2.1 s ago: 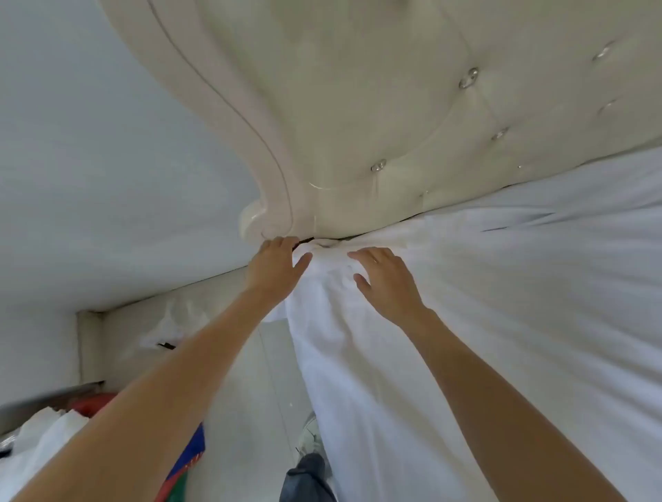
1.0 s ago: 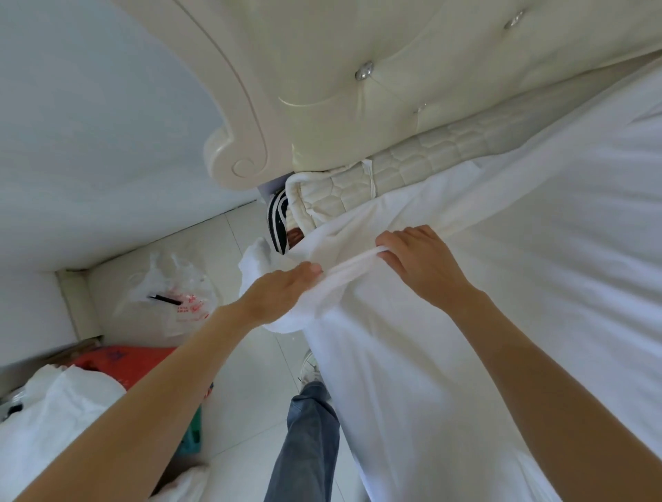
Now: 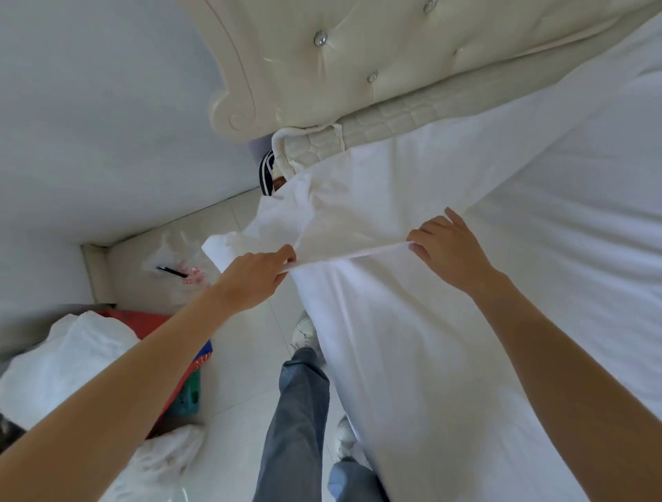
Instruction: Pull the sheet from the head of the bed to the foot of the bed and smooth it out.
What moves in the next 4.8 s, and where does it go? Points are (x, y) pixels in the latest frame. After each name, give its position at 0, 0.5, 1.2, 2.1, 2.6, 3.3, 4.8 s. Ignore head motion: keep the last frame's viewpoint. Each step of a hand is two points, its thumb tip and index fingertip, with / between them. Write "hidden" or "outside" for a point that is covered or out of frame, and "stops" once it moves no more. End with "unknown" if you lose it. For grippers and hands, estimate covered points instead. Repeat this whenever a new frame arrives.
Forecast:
white bed sheet: (507, 243) (637, 475) outside outside outside outside outside
left hand: (289, 263)/(291, 256) (326, 464)/(323, 461) outside outside outside outside outside
right hand: (417, 245)/(419, 243) (480, 449)/(472, 442) outside outside outside outside outside

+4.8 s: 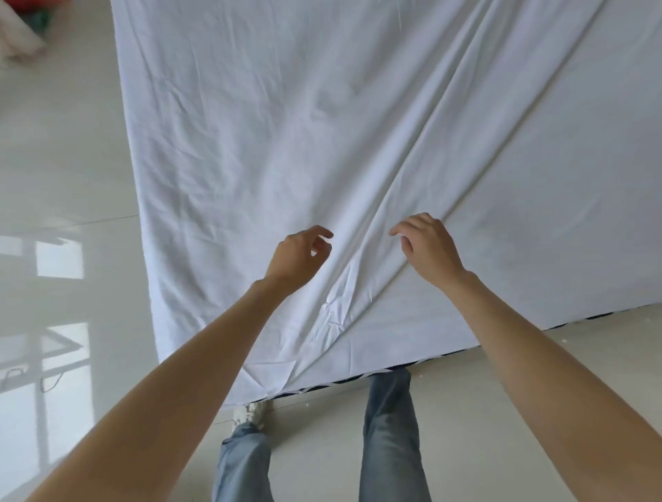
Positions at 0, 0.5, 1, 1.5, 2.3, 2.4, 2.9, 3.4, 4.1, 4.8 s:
white bed sheet: (393, 145) (402, 152) (446, 151) (452, 182) (500, 224) (496, 228) (495, 221) (570, 140) (559, 114) outside
left hand: (326, 245)/(330, 238) (392, 208)/(386, 202) (466, 237)/(462, 231) (460, 255)/(454, 249) (481, 333)/(482, 331) (475, 336)/(478, 332) (473, 344)/(472, 337) (585, 189)/(578, 183) (602, 128)/(597, 130) outside
right hand: (411, 240)/(396, 235) (435, 170)/(407, 162) (514, 207)/(508, 204) (515, 224)/(503, 221) (558, 310)/(562, 307) (558, 313)/(556, 308) (558, 318)/(553, 316) (643, 178)/(629, 175) (596, 107)/(581, 107) outside

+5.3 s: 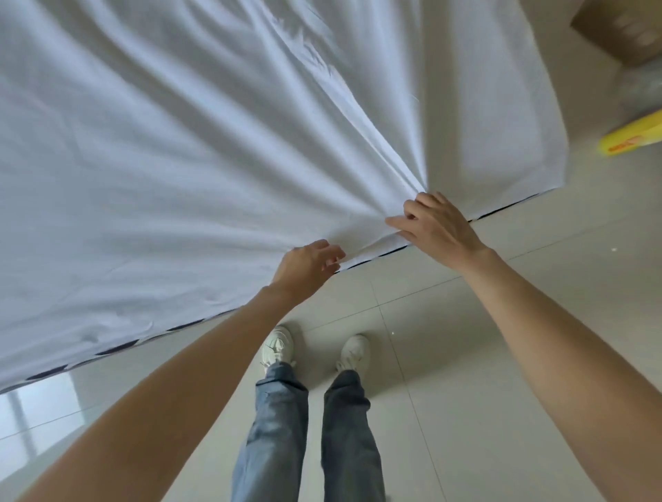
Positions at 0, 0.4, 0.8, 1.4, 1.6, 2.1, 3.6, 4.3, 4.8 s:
white bed sheet: (238, 129) (264, 131) outside outside outside outside (457, 29) (252, 90) (252, 90)
left hand: (337, 261)/(340, 256) (352, 263)/(357, 258) (339, 113)/(336, 103) (289, 23)/(259, 6) (270, 4)/(265, 2) outside (482, 158)/(480, 160) (565, 92)/(565, 92) outside
right hand: (411, 227)/(399, 225) (420, 249)/(402, 237) (452, 110)/(439, 104) (318, 4)/outside outside outside (589, 123)/(588, 129) (654, 69)/(639, 64) outside

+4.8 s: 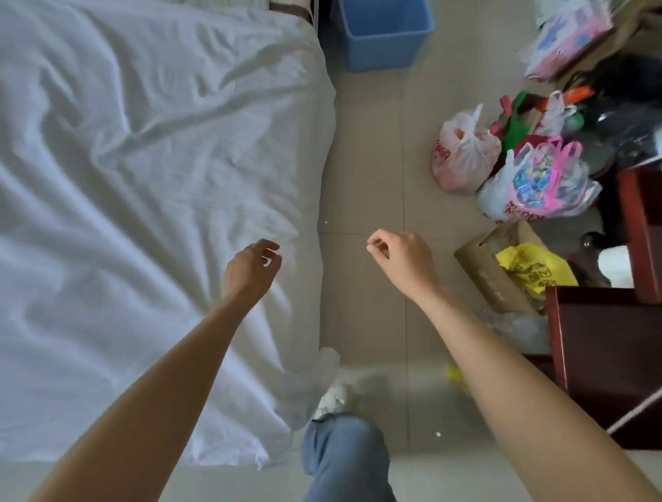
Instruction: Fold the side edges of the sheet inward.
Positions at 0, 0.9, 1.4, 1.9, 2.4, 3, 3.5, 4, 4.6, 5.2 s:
white bed sheet: (145, 217) (203, 53) (212, 5) (216, 29) (215, 44) (232, 13) outside (163, 49) (171, 87) (142, 100)
left hand: (276, 255)/(278, 247) (275, 23)/(277, 18) outside (309, 35)/(293, 10) (307, 43)/(298, 22) (329, 20)/(326, 22) (288, 3)/outside (253, 46)/(256, 54) (274, 96)/(281, 108) (194, 86)/(187, 91)
right hand: (373, 246)/(374, 248) (319, 22)/(315, 23) outside (325, 18)/(330, 23) (346, 53)/(348, 55) outside/(333, 6) outside (270, 3)/outside (236, 2)/(245, 6) (217, 24)/(210, 9)

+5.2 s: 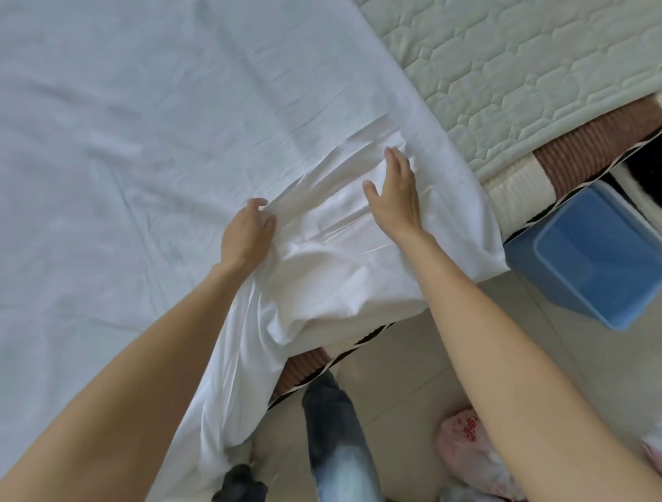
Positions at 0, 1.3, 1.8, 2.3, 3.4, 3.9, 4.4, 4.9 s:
white bed sheet: (176, 197) outside outside outside outside outside outside outside
left hand: (269, 215)/(263, 203) (129, 475)/(166, 484) (32, 440)/(34, 449) outside outside outside outside outside
right hand: (370, 181)/(387, 151) outside/(161, 498) outside outside outside outside outside outside

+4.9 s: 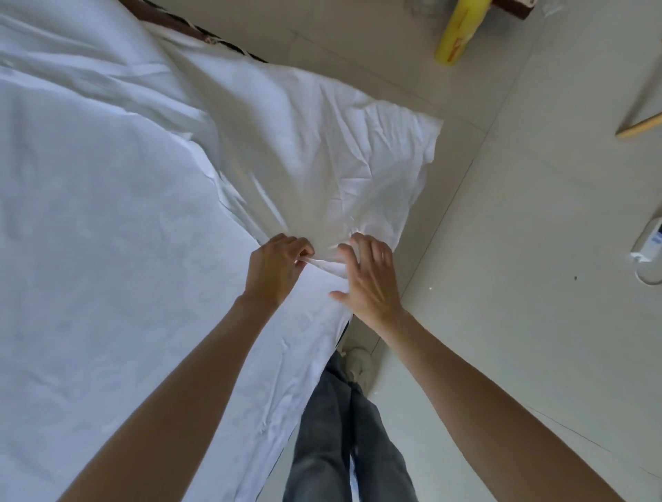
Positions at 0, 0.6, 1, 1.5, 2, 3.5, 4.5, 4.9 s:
white bed sheet: (171, 243) (158, 222) (137, 214) (134, 211) (156, 218) outside outside outside
left hand: (299, 265)/(307, 259) (241, 217)/(259, 214) (252, 242)/(253, 223) (227, 225)/(225, 228) (240, 244)/(249, 235) outside outside outside
right hand: (337, 299)/(344, 254) (363, 278)/(353, 263) (362, 289)/(347, 279) (360, 284)/(353, 282) (358, 279)/(352, 277) outside outside outside

